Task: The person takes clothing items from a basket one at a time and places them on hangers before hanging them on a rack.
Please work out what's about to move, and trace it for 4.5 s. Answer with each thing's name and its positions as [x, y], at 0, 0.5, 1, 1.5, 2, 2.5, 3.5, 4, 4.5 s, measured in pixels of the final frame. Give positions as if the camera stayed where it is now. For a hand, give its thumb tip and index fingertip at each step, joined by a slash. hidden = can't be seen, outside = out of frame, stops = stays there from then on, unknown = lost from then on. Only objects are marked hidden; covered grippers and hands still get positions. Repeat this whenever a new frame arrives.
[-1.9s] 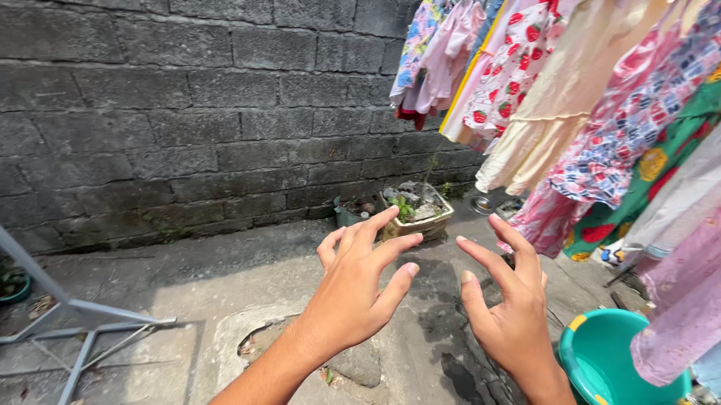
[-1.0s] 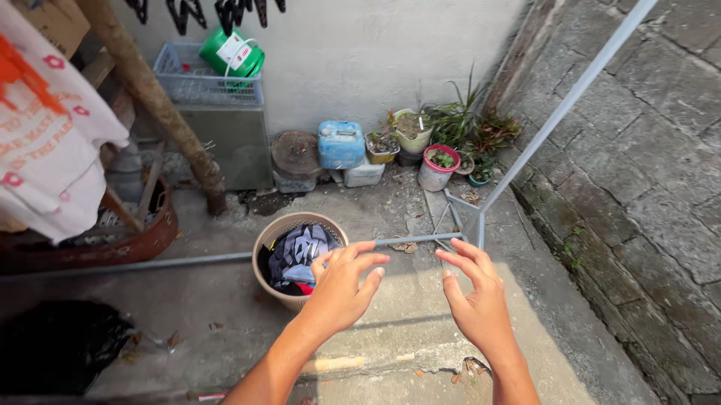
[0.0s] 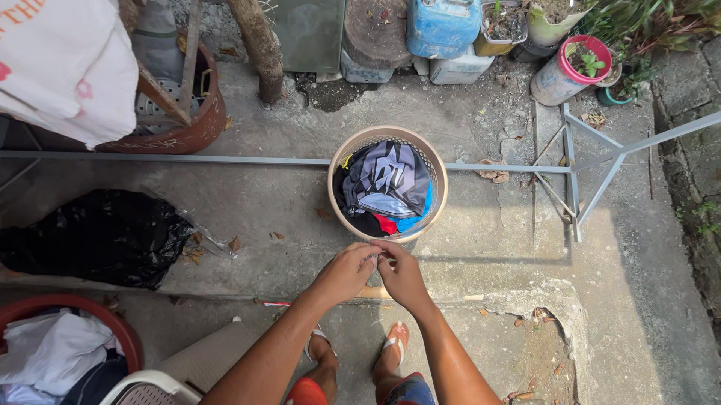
black and lavender sports jersey: [385, 178] [392, 172] [375, 191] [421, 207] [475, 155] [214, 196] [471, 198] [597, 209] [464, 141]
left hand: [373, 260]/[377, 248] [375, 200]/[376, 189] [381, 203]/[386, 203] [374, 239]/[360, 195] [412, 202]/[411, 113] outside [504, 214]/[485, 140] [656, 47]/[565, 80] [470, 127]/[484, 128]
right hand: [380, 258]/[373, 241] [400, 197]/[418, 178] [379, 263]/[374, 264] [438, 185]/[422, 171] [602, 108]/[589, 107] [282, 335]/[282, 324] [540, 90]/[512, 81] outside/[715, 80] [560, 44]/[534, 109]

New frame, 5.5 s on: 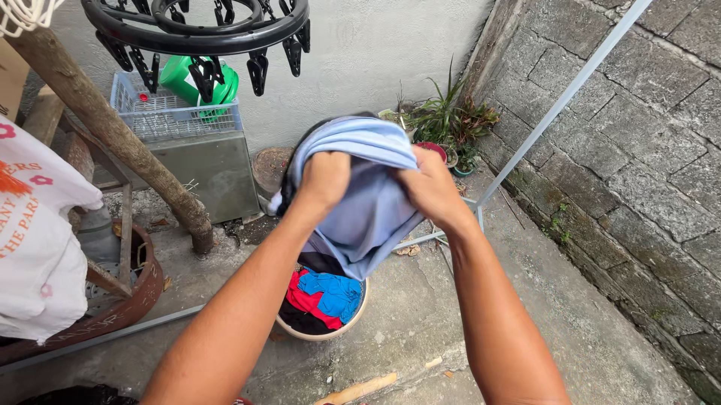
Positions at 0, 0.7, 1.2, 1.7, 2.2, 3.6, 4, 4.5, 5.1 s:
black and lavender sports jersey: [358, 197] [414, 200] [384, 265] [381, 247] [401, 224] [309, 221] [332, 264] [374, 269] [323, 275]
left hand: [353, 153]/[360, 151] [387, 191]/[404, 186] [424, 204]/[436, 199] [350, 150]/[363, 122] [359, 136]/[371, 136] [221, 128]/[238, 114] [211, 183]/[182, 163] [299, 201]/[344, 217] [273, 233]/[309, 222]
right hand: [388, 169]/[372, 160] [507, 151]/[490, 148] [418, 235]/[409, 178] [460, 190]/[418, 172] [460, 167]/[462, 127] [392, 278]/[413, 264] [427, 200]/[402, 183] [365, 222]/[338, 174] [316, 218]/[286, 177]

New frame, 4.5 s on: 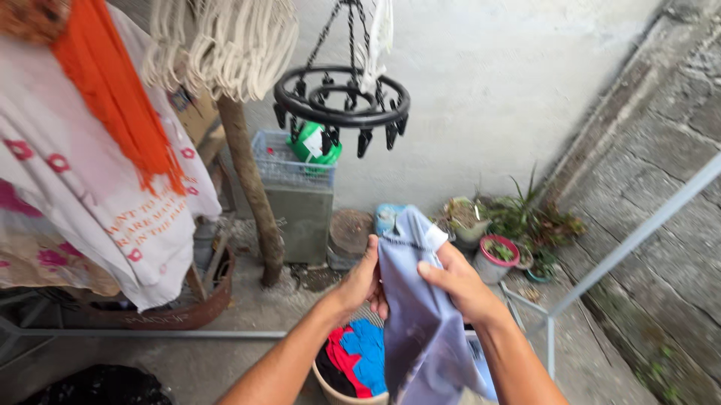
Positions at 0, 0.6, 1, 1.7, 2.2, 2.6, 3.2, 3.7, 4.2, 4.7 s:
black and lavender sports jersey: [422, 315] [378, 303] [281, 291] [323, 268] [232, 185] [218, 204] [284, 263] [323, 273] [389, 288] [437, 278]
white wire hanger: hidden hidden hidden hidden [268, 9] [299, 14] [354, 221] [376, 310] [507, 240] [445, 189]
left hand: [374, 239]/[407, 266] [350, 255]/[378, 258] [217, 202]/[222, 186] [293, 243]/[277, 247] [248, 166]/[242, 142] [258, 169]/[256, 147] [277, 194]/[305, 183] [327, 232]/[360, 215] [409, 191]/[409, 178] [368, 183]/[365, 171]
right hand: [424, 265]/[411, 226] [386, 251]/[371, 217] [357, 312]/[352, 290] [328, 189]/[318, 195] [283, 28]/[292, 23] [299, 11]/[298, 9] [381, 264]/[377, 256] [394, 341]/[385, 332] [446, 311]/[427, 319] [611, 288]/[601, 287]

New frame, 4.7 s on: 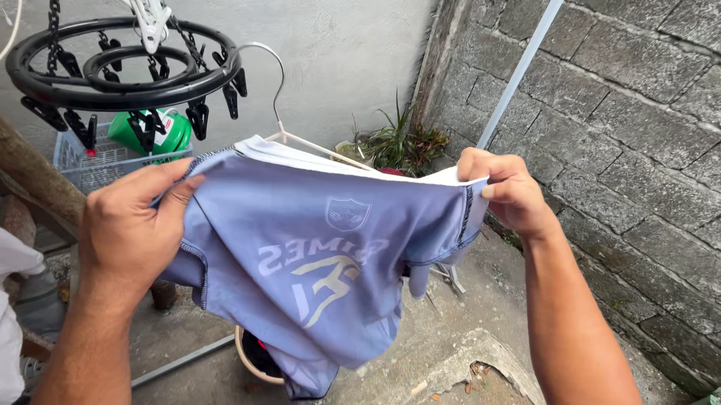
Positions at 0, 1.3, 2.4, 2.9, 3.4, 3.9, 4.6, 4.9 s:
black and lavender sports jersey: [327, 253] [397, 271] [423, 235] [410, 223] [382, 159] [372, 75] [295, 3] [295, 3]
white wire hanger: [299, 152] [385, 139] [427, 99] [489, 57] outside outside outside outside
left hand: [200, 174]/[190, 158] [294, 166]/[298, 147] [298, 114]/[300, 105] [237, 76]/[219, 94] [322, 42]/outside [304, 104]/[313, 56] outside outside
right hand: [485, 196]/[477, 198] [500, 166]/[496, 166] [493, 149]/[498, 142] [535, 124]/[536, 128] [483, 30]/[488, 18] outside [260, 135]/[259, 100] [145, 198]/[134, 174]

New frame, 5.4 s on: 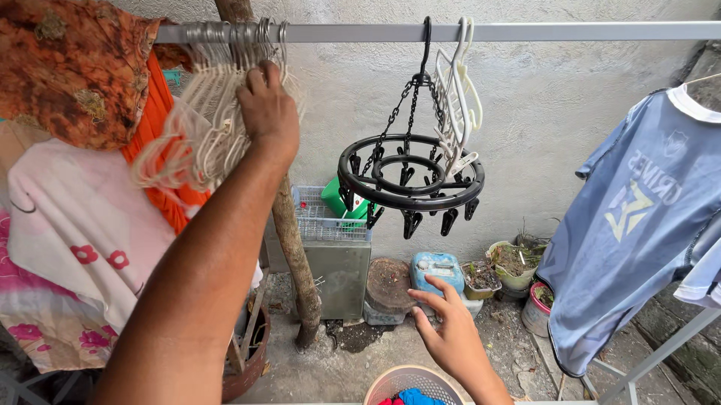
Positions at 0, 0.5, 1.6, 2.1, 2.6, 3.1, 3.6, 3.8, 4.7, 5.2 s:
bright blue shirt: [419, 397] [419, 397] outside [431, 392] outside [469, 397] outside outside outside outside
left hand: [269, 125]/[261, 95] [326, 268]/[342, 241] outside outside outside [474, 342]/[490, 330] outside outside [473, 347]/[462, 371] [450, 388]/[468, 384]
right hand: [415, 313]/[411, 293] [447, 400]/[442, 385] outside outside outside outside outside outside outside outside

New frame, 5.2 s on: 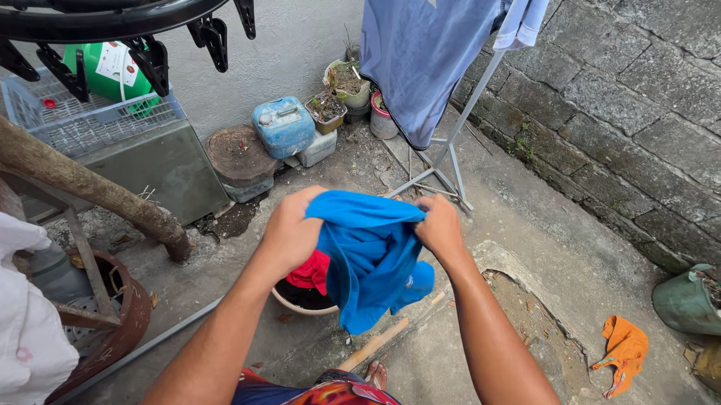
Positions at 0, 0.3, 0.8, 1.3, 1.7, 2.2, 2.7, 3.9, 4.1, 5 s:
bright blue shirt: [370, 253] [359, 253] [361, 260] [390, 231] [380, 238] [396, 240] [364, 191] [409, 245] [394, 270] [407, 273]
left hand: [317, 216]/[332, 202] [314, 229]/[323, 220] [335, 187]/[354, 181] [339, 154]/[355, 164] [394, 187]/[385, 182] [357, 154]/[366, 156] [351, 130]/[345, 120] [373, 251]/[359, 253] [382, 235]/[375, 225] [356, 209]/[362, 205]
right hand: [413, 218]/[409, 207] [383, 210]/[373, 217] [439, 197]/[391, 189] [446, 205]/[462, 180] [421, 200]/[400, 208] [445, 187]/[446, 182] [391, 276]/[383, 254] [451, 240]/[434, 172] [431, 292]/[399, 220] [461, 274]/[435, 211]

